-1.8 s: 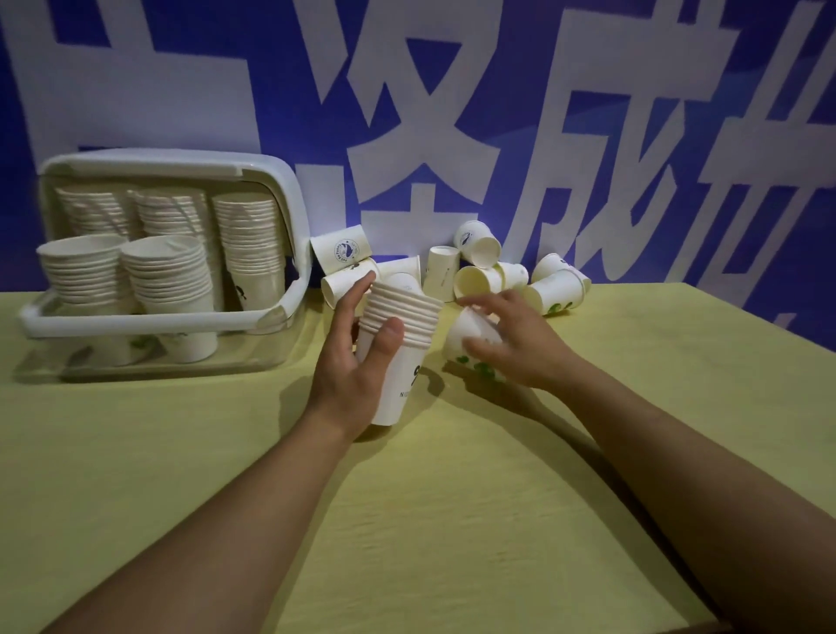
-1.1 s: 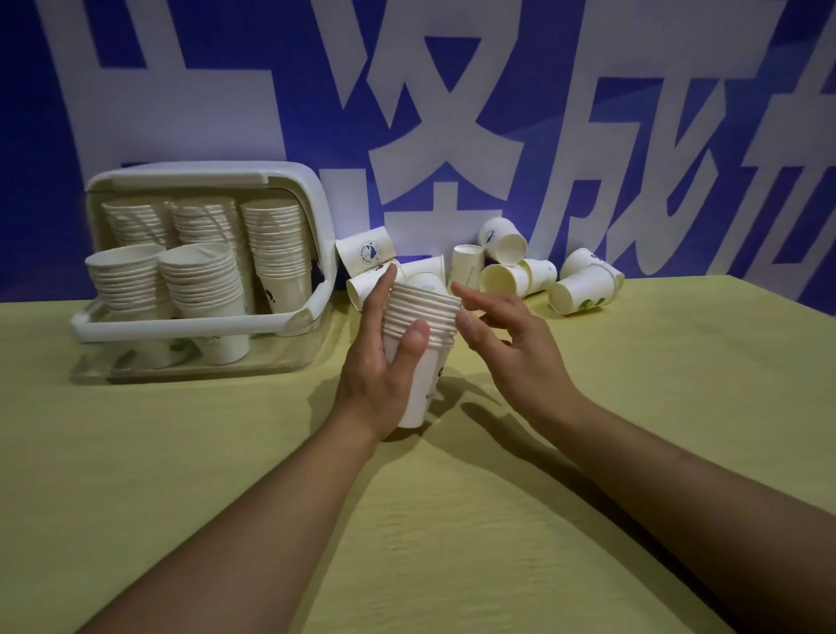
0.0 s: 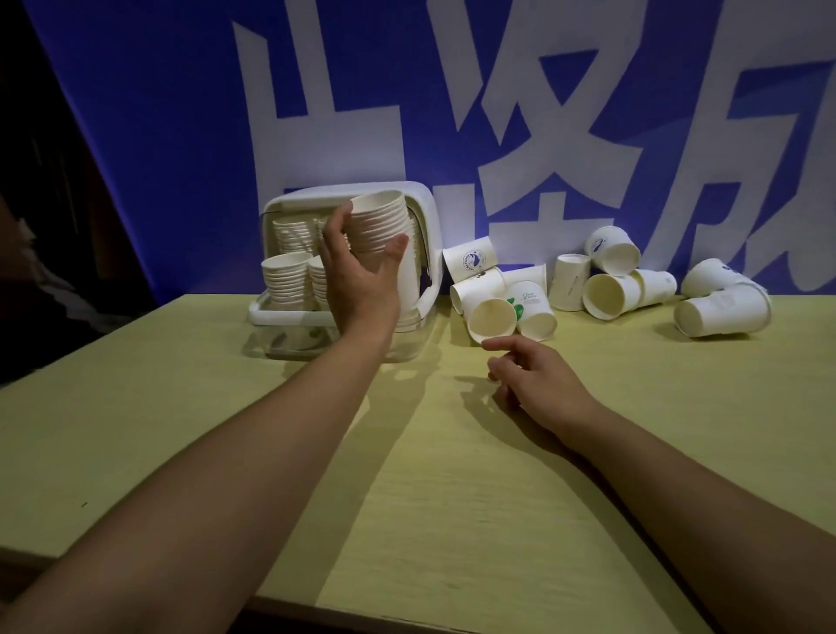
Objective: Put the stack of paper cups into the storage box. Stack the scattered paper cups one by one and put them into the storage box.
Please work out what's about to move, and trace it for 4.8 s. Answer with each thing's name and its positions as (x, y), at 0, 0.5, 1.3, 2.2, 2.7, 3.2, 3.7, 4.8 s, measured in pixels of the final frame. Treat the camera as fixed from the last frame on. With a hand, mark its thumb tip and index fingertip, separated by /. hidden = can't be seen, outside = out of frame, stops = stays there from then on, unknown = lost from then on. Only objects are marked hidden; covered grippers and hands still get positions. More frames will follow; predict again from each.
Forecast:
stack of white paper cups: (383, 248) (395, 298) (389, 303) stops
paper cup with green logo and small green mark: (529, 310) (529, 310) (529, 310) (500, 330) (514, 345) (522, 348) (524, 349) (532, 336)
paper cup with green leaves: (722, 312) (722, 312) (722, 312) (722, 312) (686, 313) (675, 292) (556, 287) (541, 312)
left hand: (397, 233)/(346, 206) (410, 286)/(381, 259) (503, 323)/(496, 315) (516, 308)/(496, 282) (544, 320)/(525, 290) (554, 333)/(543, 301) (553, 329)/(532, 277) (540, 323)/(535, 293)
right hand: (492, 359)/(481, 346) (490, 360)/(476, 351) (562, 311)/(560, 301) (531, 347)/(540, 298) (690, 332)/(670, 293) (656, 318)/(671, 268) (574, 305)/(595, 288) (703, 313)/(730, 270)

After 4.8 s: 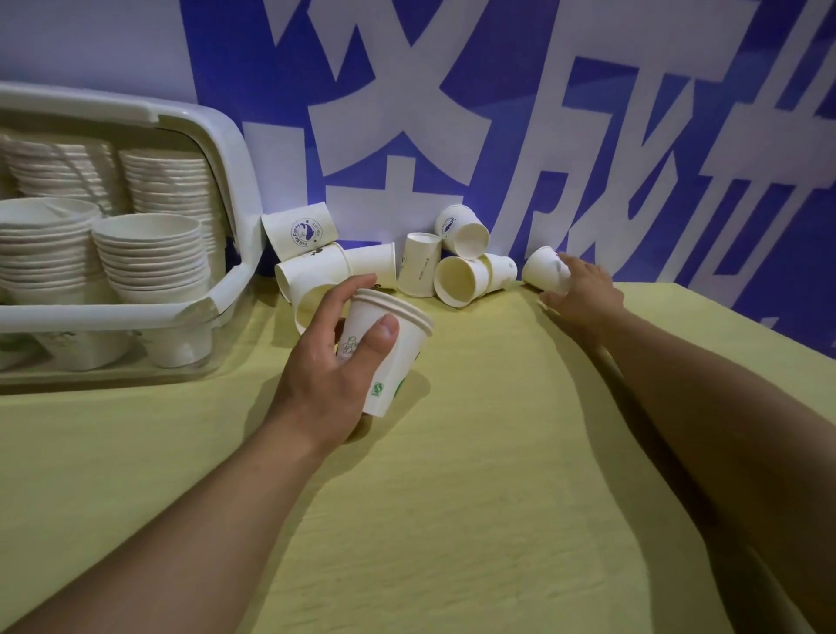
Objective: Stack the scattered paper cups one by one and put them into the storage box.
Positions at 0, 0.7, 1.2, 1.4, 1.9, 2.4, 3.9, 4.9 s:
paper cup with green logo and small green mark: (381, 358) (399, 367) (369, 352) (348, 336) (350, 337) (379, 355) (372, 346) (369, 347)
paper cup with green leaves: (393, 306) (421, 321) hidden hidden hidden hidden hidden hidden
white paper cup with faint print: (549, 272) (526, 230) (376, 265) (336, 272) hidden hidden hidden hidden
paper cup with blue whale logo: (461, 230) (461, 230) (461, 230) (461, 230) (453, 223) (426, 228) (381, 283) hidden
pair of nested paper cups: (473, 277) (473, 277) (473, 277) (473, 277) (473, 277) (473, 277) (469, 283) (464, 339)
left hand: (392, 319)/(384, 276) (418, 339)/(409, 278) (386, 312)/(334, 232) (351, 297)/(318, 245) (354, 295)/(329, 255) (388, 314)/(372, 261) (379, 307)/(358, 258) (371, 309)/(352, 255)
right hand: (539, 298)/(559, 257) (516, 248)/(540, 184) (400, 280)/(413, 231) (400, 280)/(384, 269) (443, 236)/(464, 210) (437, 253)/(474, 193) (462, 284)/(477, 264) (452, 366)/(457, 291)

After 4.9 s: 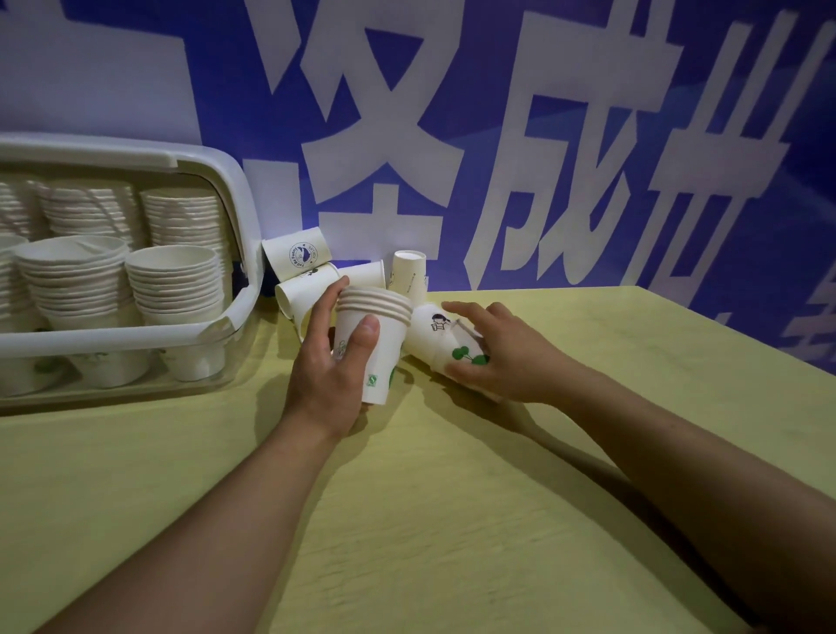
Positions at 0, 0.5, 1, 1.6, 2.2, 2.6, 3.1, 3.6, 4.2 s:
paper cup with green logo and small green mark: (371, 352) (385, 359) (391, 363) (435, 386) (381, 371) (257, 347) (191, 372) (227, 393) (237, 409)
pair of nested paper cups: (451, 342) (492, 298) (468, 345) (512, 290) (406, 312) hidden hidden hidden hidden
paper cup with bear print: (311, 322) (311, 322) (311, 322) (311, 322) (311, 322) (311, 322) (319, 321) (291, 303) (275, 353)
left hand: (372, 320)/(352, 275) (387, 328)/(370, 279) (395, 334)/(380, 283) (454, 373)/(444, 296) (394, 339)/(366, 279) (246, 313)/(221, 258) (185, 342)/(162, 272) (221, 353)/(231, 280) (245, 355)/(246, 285)
right hand: (441, 367)/(442, 302) (474, 322)/(524, 241) (450, 354)/(458, 297) (504, 279)/(533, 236) (422, 351)/(420, 297) (362, 308)/(361, 268) (290, 334)/(313, 296) (337, 277)/(340, 232) (284, 299)/(263, 284)

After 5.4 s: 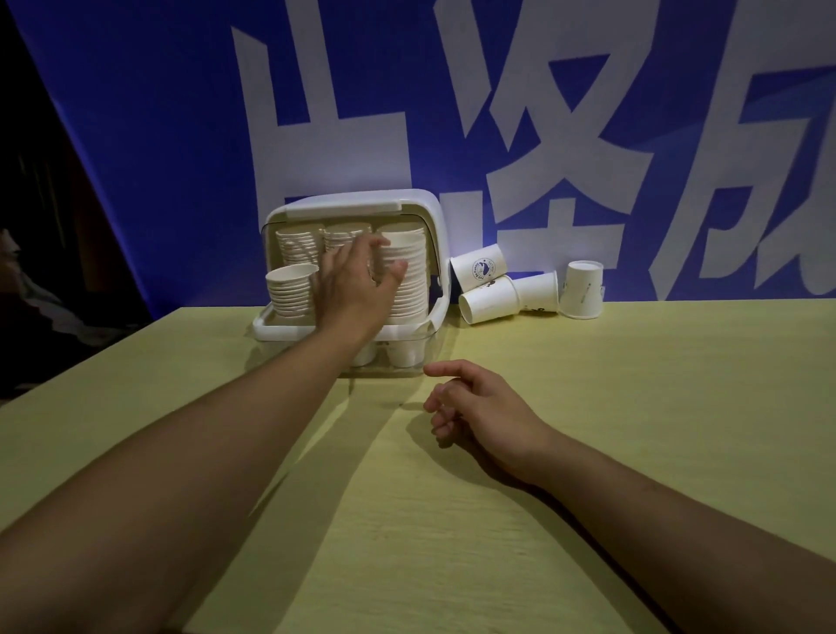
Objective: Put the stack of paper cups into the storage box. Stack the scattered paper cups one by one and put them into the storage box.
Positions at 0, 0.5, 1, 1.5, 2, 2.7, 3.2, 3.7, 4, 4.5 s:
paper cup with green logo and small green mark: (406, 268) (398, 283) (398, 283) (398, 283) (398, 283) hidden hidden hidden hidden hidden
paper cup with blue whale logo and side text: (583, 289) (583, 289) (583, 289) (582, 290) (505, 330) (482, 362) (487, 364) (507, 375) (499, 373) (499, 369)
paper cup with percent sign: (536, 293) (536, 293) (536, 293) (536, 293) (536, 293) (536, 291) (542, 292) (546, 308) (535, 304) (525, 301)
left hand: (399, 258)/(383, 238) (408, 293)/(382, 247) (497, 344)/(496, 331) (503, 347)/(501, 337) (487, 319)/(480, 305) (483, 317)/(464, 310) (492, 321)/(470, 308) (540, 349)/(497, 290) (531, 339)/(494, 287) (518, 331)/(486, 288)
right hand: (438, 388)/(424, 371) (446, 383)/(430, 365) (571, 315)/(581, 292) (578, 281)/(590, 273) (509, 363)/(532, 332) (537, 311)/(539, 269) (550, 314)/(559, 273) (542, 273)/(545, 252) (525, 271)/(527, 255) (520, 274)/(512, 264)

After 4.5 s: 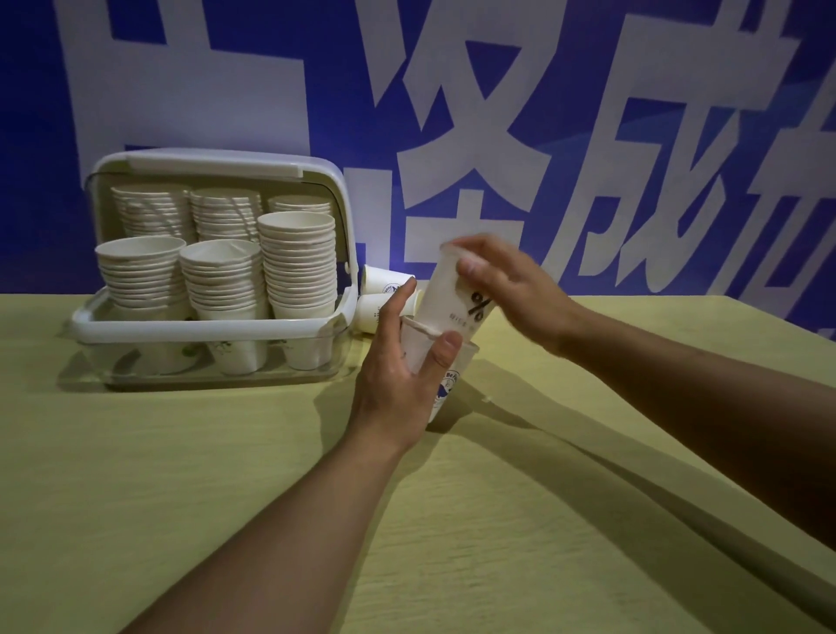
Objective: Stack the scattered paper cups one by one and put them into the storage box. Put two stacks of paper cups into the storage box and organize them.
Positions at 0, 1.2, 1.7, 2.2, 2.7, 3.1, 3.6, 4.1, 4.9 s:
paper cup with blue whale logo and side text: (432, 369) (423, 354) (389, 351) (385, 350) (329, 312) (55, 154) (127, 206) (159, 245) (146, 237)
paper cup with percent sign: (457, 292) (433, 307) hidden hidden hidden hidden hidden hidden hidden
paper cup with small black print: (375, 312) (478, 273) (387, 295) (383, 297) hidden hidden hidden hidden hidden
paper cup with blue whale logo: (385, 281) (385, 281) (385, 281) (409, 276) (352, 178) (131, 131) (178, 219) (213, 235) (213, 235)
left hand: (457, 325)/(415, 275) (431, 307)/(407, 275) (371, 302)/(359, 292) (369, 305)/(358, 291) (324, 265)/(292, 258) (39, 115)/outside (116, 178)/(87, 166) (165, 268)/(130, 218) (327, 238)/(247, 197)
right hand: (456, 261)/(441, 250) (493, 242)/(484, 222) (405, 280)/(400, 260) (406, 303)/(399, 255) (371, 233)/(398, 161) (183, 172)/(231, 109) (178, 231)/(224, 187) (288, 237)/(309, 213) (315, 202)/(315, 204)

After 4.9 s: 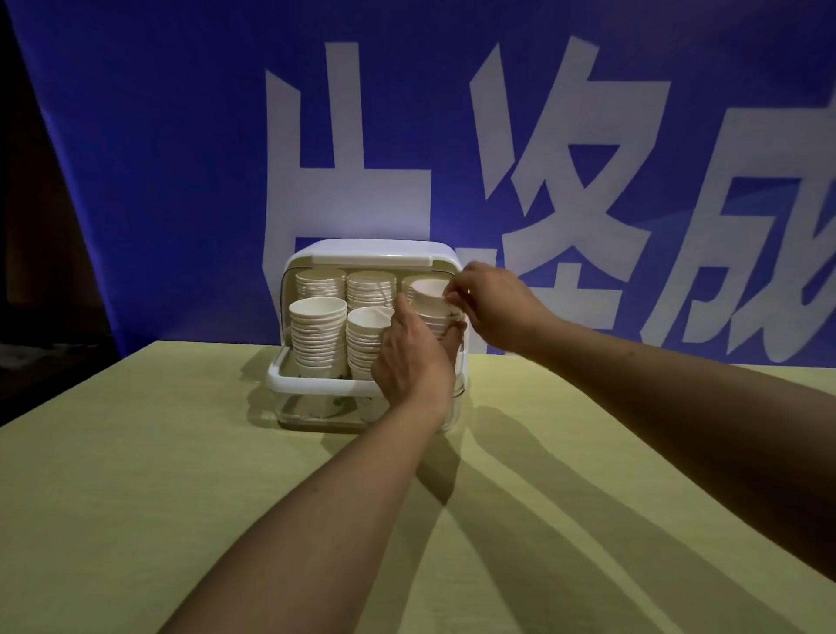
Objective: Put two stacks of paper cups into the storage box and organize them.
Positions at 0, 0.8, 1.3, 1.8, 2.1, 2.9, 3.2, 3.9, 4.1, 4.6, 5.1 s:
paper cup with bear print: (434, 295) (367, 295) (373, 312) stops
clear storage box lid with white handle: (371, 260) (371, 260) (371, 260) (371, 260) (371, 260) (374, 260) (373, 285) (368, 293) (368, 294) (368, 296) (374, 260)
left hand: (454, 319)/(395, 287) (380, 356)/(325, 335) (372, 346)/(334, 297) (368, 350)/(340, 309) (376, 362)/(342, 304) (300, 261)/(276, 252) (276, 284)/(266, 271) (315, 315)/(297, 281) (317, 320)/(296, 283) (321, 323)/(295, 284) (324, 318)/(282, 276)
right hand: (449, 293)/(445, 292) (373, 273)/(367, 272) (416, 306)/(436, 262) (417, 340)/(448, 290) (417, 341)/(450, 290) (424, 294)/(447, 261) (422, 318)/(450, 290) (420, 301)/(424, 283) (424, 297)/(423, 283) (420, 296)/(424, 280) (445, 276)/(449, 263)

